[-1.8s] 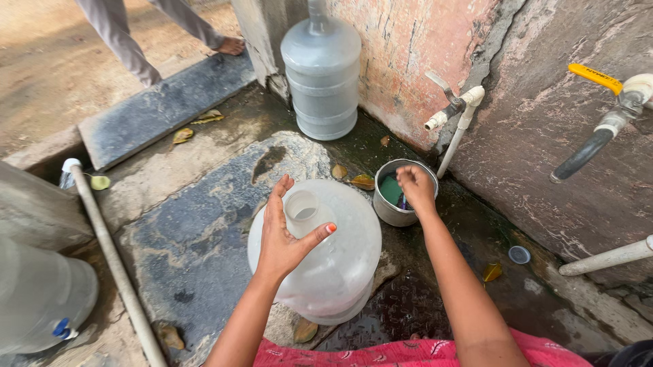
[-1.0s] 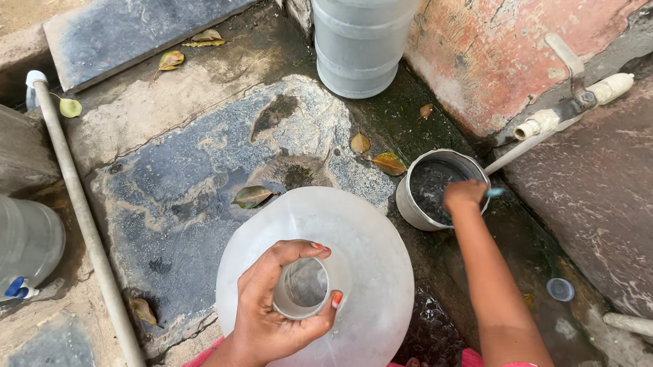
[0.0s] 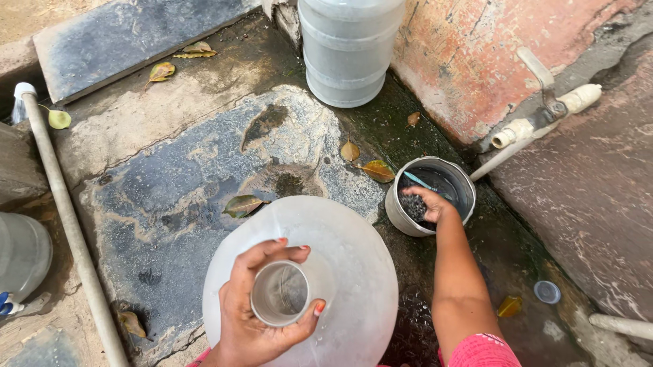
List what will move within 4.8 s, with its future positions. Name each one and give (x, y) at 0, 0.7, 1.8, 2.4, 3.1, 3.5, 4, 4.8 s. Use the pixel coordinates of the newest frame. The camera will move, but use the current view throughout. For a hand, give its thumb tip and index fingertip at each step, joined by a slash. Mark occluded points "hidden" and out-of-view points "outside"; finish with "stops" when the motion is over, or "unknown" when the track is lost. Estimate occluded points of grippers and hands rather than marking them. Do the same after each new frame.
translucent white water jug: (302, 287) (361, 272) (350, 243) (355, 244) (348, 240) (343, 249) (309, 255) (225, 297)
round metal pot: (430, 197) (430, 197) (430, 197) (430, 197) (430, 197) (430, 197) (432, 199) (393, 274)
handful of dark gravel: (414, 207) (455, 183) (501, 158) (498, 158) (492, 157) (484, 151) hidden hidden
left hand: (318, 305)/(280, 243) (428, 229)/(403, 182) (474, 191)/(455, 161) (482, 190)/(473, 155) (470, 182)/(455, 148) (460, 198)/(448, 148) (358, 228)/(330, 186) (259, 223)/(210, 197)
right hand: (399, 187)/(396, 188) (474, 166)/(468, 162) (540, 139)/(518, 134) (534, 139)/(513, 140) (540, 131)/(491, 135) (523, 124)/(514, 130) (410, 182)/(417, 176) (358, 290)/(371, 281)

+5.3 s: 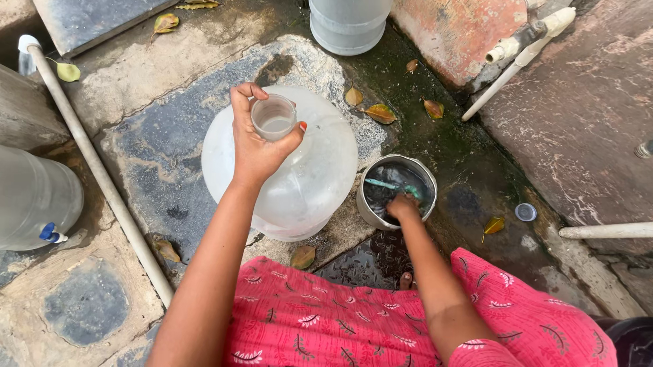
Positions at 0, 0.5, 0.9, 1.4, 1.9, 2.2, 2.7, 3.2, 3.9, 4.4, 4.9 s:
translucent white water jug: (281, 163) (278, 156) (270, 160) (273, 161) (297, 159) (301, 162) (322, 174) (299, 202) (306, 204) stops
handful of dark gravel: hidden hidden hidden hidden hidden hidden hidden (402, 189) (454, 153) (444, 162) (443, 167)
left hand: (302, 125)/(262, 99) (292, 127)/(253, 99) (275, 126)/(234, 102) (287, 128)/(245, 103) (326, 142)/(293, 109) (338, 143)/(308, 109) (378, 163)/(355, 126) (375, 185)/(374, 130) (416, 189)/(414, 150) (423, 186)/(416, 154) (421, 187)/(415, 159)
right hand: (385, 203)/(396, 196) (370, 199)/(377, 202) (396, 164)/(396, 157) (386, 137)/(387, 133) (356, 197)/(376, 180) (357, 204)/(370, 196) (371, 173)/(360, 177) (407, 166)/(399, 165) (477, 135)/(465, 130) (475, 146)/(457, 143) (467, 152)/(447, 155)

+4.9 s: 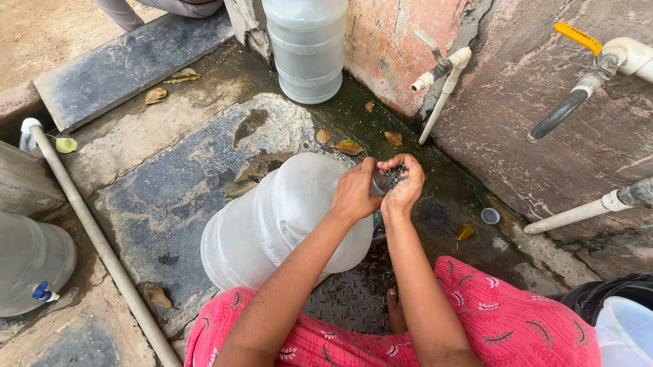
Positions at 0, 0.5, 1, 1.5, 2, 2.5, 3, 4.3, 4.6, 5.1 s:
translucent white water jug: (288, 222) (286, 222) (275, 212) (247, 215) (252, 212) (251, 217) (261, 226) (238, 279) (238, 279) (271, 242)
purple and teal toothbrush: hidden hidden (372, 225) (368, 220) (364, 215) (360, 210) (302, 229) (249, 282) (232, 301) (179, 361)
left hand: (382, 196)/(372, 172) (376, 194)/(367, 167) (317, 189)/(309, 153) (240, 181)/(241, 163) (244, 168)/(248, 152) (245, 182)/(250, 167) (249, 191)/(263, 177) outside outside/(255, 291) (309, 235)/(288, 196)
right hand: (411, 160)/(397, 165) (407, 157)/(393, 164) (408, 148)/(398, 158) (338, 221)/(351, 197) (369, 227)/(373, 212) (372, 184)/(378, 182) (346, 160)/(355, 153) (263, 228)/(292, 215) (262, 235)/(289, 219) (277, 202)/(296, 198)

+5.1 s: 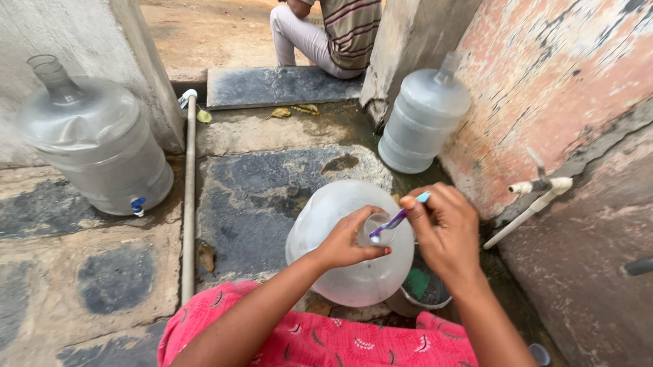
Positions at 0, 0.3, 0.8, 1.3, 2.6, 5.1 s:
purple and teal toothbrush: (398, 217) (377, 218) (376, 215) (415, 207) (374, 229) (372, 235)
left hand: (388, 253)/(384, 214) (386, 253)/(385, 205) (385, 250)/(392, 218) (384, 252)/(391, 225) (387, 253)/(394, 215) outside
right hand: (406, 200)/(414, 207) (372, 203)/(382, 212) (375, 202)/(375, 209) (434, 180)/(424, 193) (375, 202)/(383, 215) (371, 221)/(375, 228)

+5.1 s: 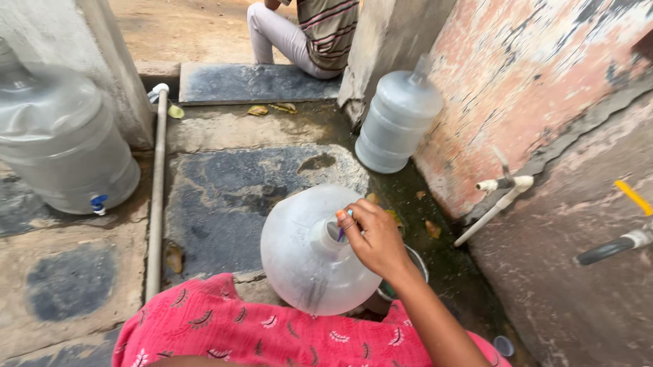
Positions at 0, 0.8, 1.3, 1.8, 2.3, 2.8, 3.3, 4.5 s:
translucent white water jug: (320, 251) (324, 248) (326, 249) (325, 247) (335, 250) (331, 239) (329, 249) (313, 239)
purple and teal toothbrush: (343, 229) (350, 222) (357, 223) (358, 219) (359, 226) (373, 204) (360, 217) (343, 219)
left hand: outside (345, 250)/(355, 225) (346, 250)/(356, 228) (343, 245)/(353, 223) (355, 257)/(364, 226) (362, 225)/(364, 212) (367, 252)/(359, 207) (348, 245)/(360, 208)
right hand: (342, 215)/(347, 223) (358, 204)/(358, 214) (364, 206)/(364, 218) (365, 201)/(365, 209) (355, 204)/(364, 213) (394, 185)/(377, 196) (366, 199)/(359, 211) (354, 197)/(349, 209)

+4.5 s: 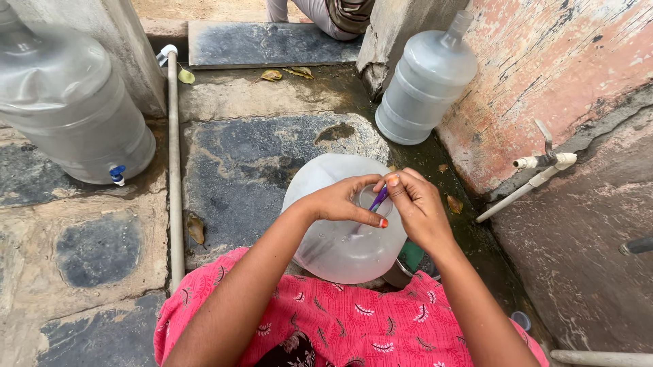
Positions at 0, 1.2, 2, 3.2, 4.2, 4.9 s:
purple and teal toothbrush: (377, 200) (387, 200) (407, 208) (396, 207) (396, 217) (386, 213)
left hand: (381, 227)/(393, 187) (380, 234)/(391, 203) (379, 232)/(390, 205) (377, 229)/(389, 206) (366, 236)/(380, 212) (369, 241)/(376, 214)
right hand: (392, 178)/(383, 189) (399, 171)/(393, 187) (441, 187)/(426, 196) (421, 185)/(406, 195) (421, 196)/(406, 206) (400, 195)/(394, 206)

